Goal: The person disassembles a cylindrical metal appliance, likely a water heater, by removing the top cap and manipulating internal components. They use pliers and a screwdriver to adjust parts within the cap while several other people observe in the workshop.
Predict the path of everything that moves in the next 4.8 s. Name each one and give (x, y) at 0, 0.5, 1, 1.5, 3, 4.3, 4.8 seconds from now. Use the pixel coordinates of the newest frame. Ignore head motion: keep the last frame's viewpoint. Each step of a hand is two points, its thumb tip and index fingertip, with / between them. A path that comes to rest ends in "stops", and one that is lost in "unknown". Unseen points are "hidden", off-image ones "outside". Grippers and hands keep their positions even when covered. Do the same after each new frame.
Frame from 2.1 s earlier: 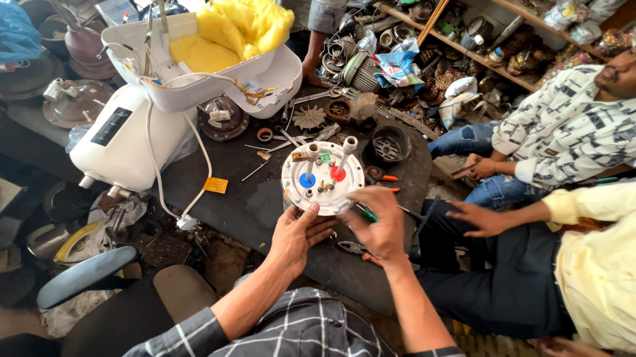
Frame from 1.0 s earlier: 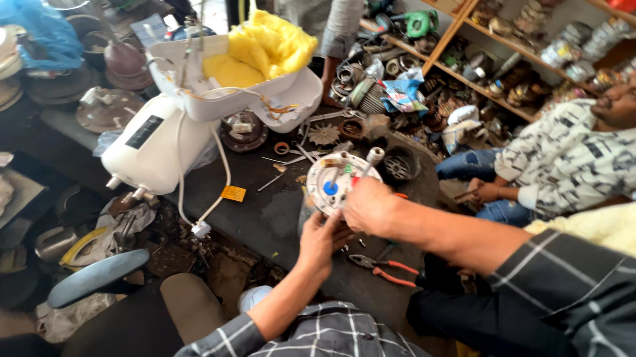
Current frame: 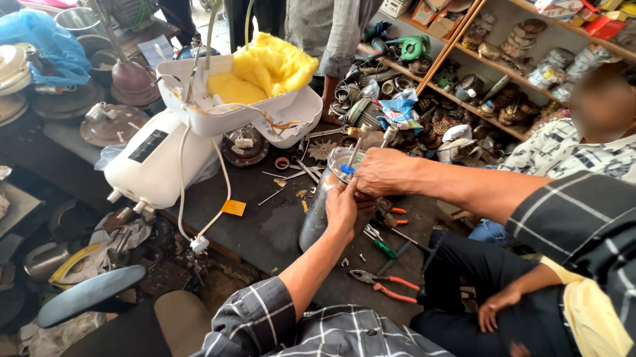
metal water heater tank with white cap: (330, 198) (335, 195) (338, 194) (338, 192) (343, 197) (347, 201) (347, 201)
left hand: (354, 179)/(362, 188) (359, 176)/(362, 188) (359, 178)/(361, 191) (358, 178)/(360, 192) (338, 219)/(341, 231) (333, 226)/(341, 235) (333, 227)/(343, 232)
right hand: (369, 186)/(380, 182) (375, 184)/(384, 179) (376, 188)/(386, 185) (376, 187)/(385, 184) (363, 234)/(368, 215) (371, 232)/(358, 226) (369, 237)/(359, 223)

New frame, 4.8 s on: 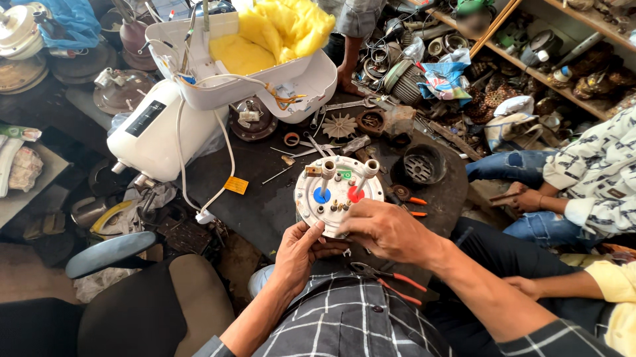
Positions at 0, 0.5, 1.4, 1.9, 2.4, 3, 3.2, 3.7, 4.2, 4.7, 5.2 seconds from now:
small steel spanner: (342, 236) (347, 234) (348, 234) (349, 234) (356, 231) (356, 230) hidden hidden hidden (387, 225) (388, 226)
left hand: (318, 224)/(330, 230) (319, 224)/(330, 228) (320, 223)/(333, 227) (322, 223)/(335, 229) (323, 222)/(335, 226) (323, 224)/(336, 227) (322, 224)/(334, 228) (322, 224)/(336, 229) (324, 224)/(336, 230) (293, 217)/(290, 212) (305, 197)/(301, 177)
right hand: (350, 246)/(340, 229) (349, 245)/(343, 229) (352, 244)/(337, 227) (356, 239)/(342, 233) (352, 243)/(348, 225) (350, 239)/(346, 226) (355, 244)/(341, 226) (353, 243)/(342, 231) (355, 246)/(342, 236) (389, 240)/(387, 229) (390, 229)/(393, 235)

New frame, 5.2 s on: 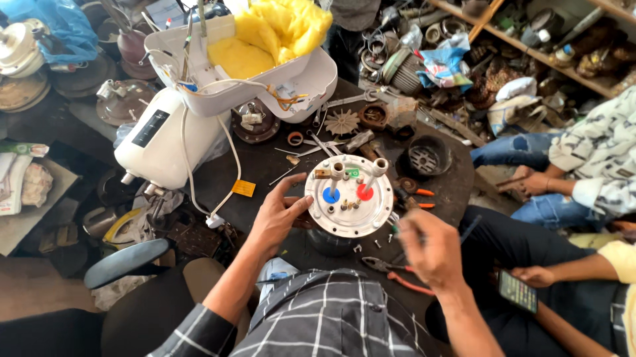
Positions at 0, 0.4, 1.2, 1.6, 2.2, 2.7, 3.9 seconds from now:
metal water heater tank with white cap: (347, 200) (344, 189) (345, 197) (366, 206) (370, 211) (369, 212) (328, 179)
small steel spanner: (396, 222) hidden hidden (414, 176) (416, 178) (418, 178) hidden
left hand: (310, 198)/(306, 178) (320, 191)/(322, 161) (359, 172)/(369, 173) (407, 186)/(398, 197) (416, 186)/(425, 187) (414, 188)/(425, 188) (306, 163)/(325, 151)
right hand: (397, 226)/(400, 231) (332, 215)/(340, 216) (357, 195)/(369, 199) (409, 213)/(416, 212) (409, 206)/(414, 203) (414, 209)/(420, 208) (290, 172)/(307, 168)

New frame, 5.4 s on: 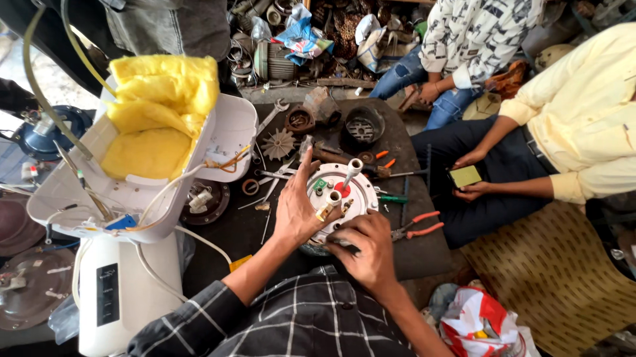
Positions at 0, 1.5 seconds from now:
left hand: (342, 211)/(305, 145) (311, 221)/(280, 174)

